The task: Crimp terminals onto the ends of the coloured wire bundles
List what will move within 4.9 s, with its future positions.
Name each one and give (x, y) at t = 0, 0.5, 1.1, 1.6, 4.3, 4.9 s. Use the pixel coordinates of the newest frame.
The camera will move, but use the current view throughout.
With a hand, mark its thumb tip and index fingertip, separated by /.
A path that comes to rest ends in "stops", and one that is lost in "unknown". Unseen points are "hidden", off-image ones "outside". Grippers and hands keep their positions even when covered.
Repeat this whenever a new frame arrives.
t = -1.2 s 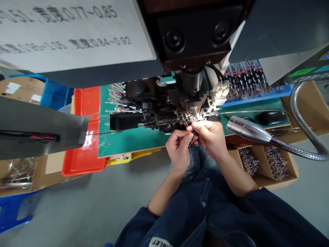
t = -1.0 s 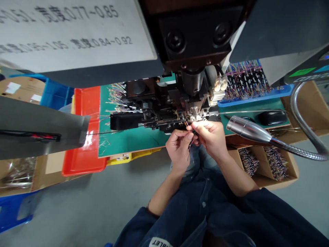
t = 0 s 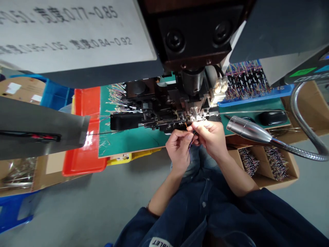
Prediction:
coloured wire bundle with black sleeve: hidden hidden hidden hidden (142, 145) (162, 150)
left hand: (192, 133)/(189, 137) (194, 134)/(191, 138) (193, 133)/(190, 137) (196, 138)/(190, 140) (146, 148)/(145, 152) (165, 148)/(162, 155)
right hand: (191, 122)/(187, 131) (191, 123)/(187, 133) (190, 122)/(187, 132) (200, 146)/(199, 144) (215, 162)/(210, 159) (170, 163)/(169, 159)

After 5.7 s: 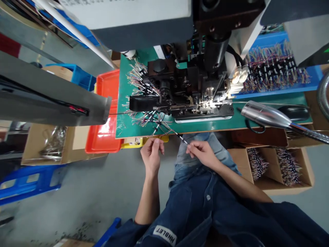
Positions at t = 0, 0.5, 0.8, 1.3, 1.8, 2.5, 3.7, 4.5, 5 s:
coloured wire bundle with black sleeve: (181, 138) (189, 142) (195, 146) (205, 146) (208, 141) (208, 146) (208, 142) (210, 144) (208, 141)
left hand: (158, 138)/(162, 144) (163, 136)/(166, 136) (185, 137)/(188, 135) (204, 137)/(203, 135) (205, 138)/(202, 140) (213, 141)/(208, 143) (210, 139)/(205, 142) (210, 145)/(207, 147) (210, 136)/(204, 137)
right hand: (184, 146)/(186, 155) (197, 153)/(195, 161) (203, 157)/(203, 167) (206, 152)/(209, 145) (211, 138)/(212, 148) (213, 139)/(214, 139) (212, 136)/(208, 132) (211, 133)/(210, 138) (211, 126)/(206, 126)

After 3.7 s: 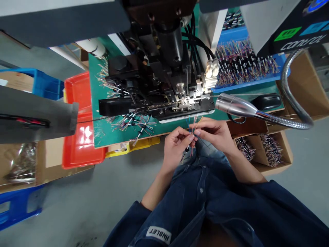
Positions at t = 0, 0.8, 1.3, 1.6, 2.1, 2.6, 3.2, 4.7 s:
coloured wire bundle with black sleeve: (192, 139) (194, 140) (191, 137) (189, 136) (184, 129) stops
left hand: (194, 135)/(190, 138) (196, 141)/(193, 143) (193, 132)/(189, 134) (189, 128)/(186, 131) (180, 121)/(178, 124) (178, 119)/(175, 122) (183, 120)/(180, 125) (181, 118)/(180, 123)
right hand: (194, 131)/(191, 128) (192, 129)/(193, 134) (191, 121)/(187, 122) (188, 122)/(184, 124) (183, 109)/(178, 119) (183, 106)/(178, 116) (181, 109)/(179, 119) (182, 105)/(180, 116)

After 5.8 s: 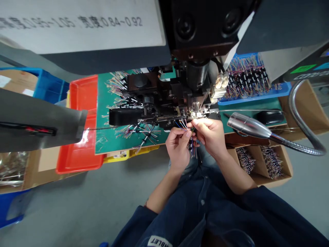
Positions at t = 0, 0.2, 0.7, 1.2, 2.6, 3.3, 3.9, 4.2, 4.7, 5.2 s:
right hand: (192, 119)/(186, 128) (188, 124)/(184, 128) (189, 124)/(187, 132) (191, 119)/(187, 129) (188, 123)/(186, 128) (192, 118)/(188, 128) (190, 122)/(191, 134) (191, 119)/(188, 131) (187, 124)/(184, 127) (188, 123)/(187, 131)

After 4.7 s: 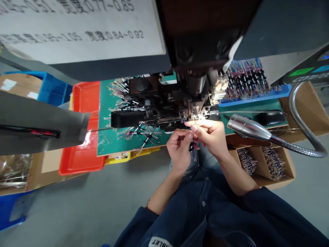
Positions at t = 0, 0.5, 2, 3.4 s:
coloured wire bundle with black sleeve: (193, 142) (193, 143) (197, 143) (214, 151)
left hand: (191, 132)/(190, 136) (192, 133)/(190, 138) (195, 134)/(192, 137) (219, 159)/(213, 158)
right hand: (188, 125)/(185, 128) (189, 125)/(187, 132) (191, 121)/(188, 130) (209, 165)/(204, 163)

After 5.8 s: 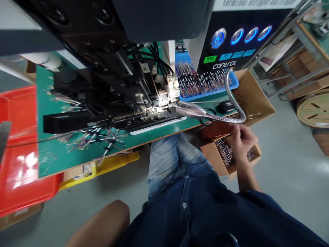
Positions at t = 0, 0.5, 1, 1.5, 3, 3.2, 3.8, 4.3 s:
coloured wire bundle with black sleeve: (108, 149) (108, 149) (108, 149) (108, 149) (102, 147) (108, 147) (136, 151) (149, 148)
right hand: (236, 125)/(230, 126) (207, 134)/(201, 135) (188, 146)/(183, 149) (171, 166)/(167, 172) (169, 159)/(157, 166) (162, 159)/(154, 166) (141, 159)/(146, 166) (155, 154)/(154, 162)

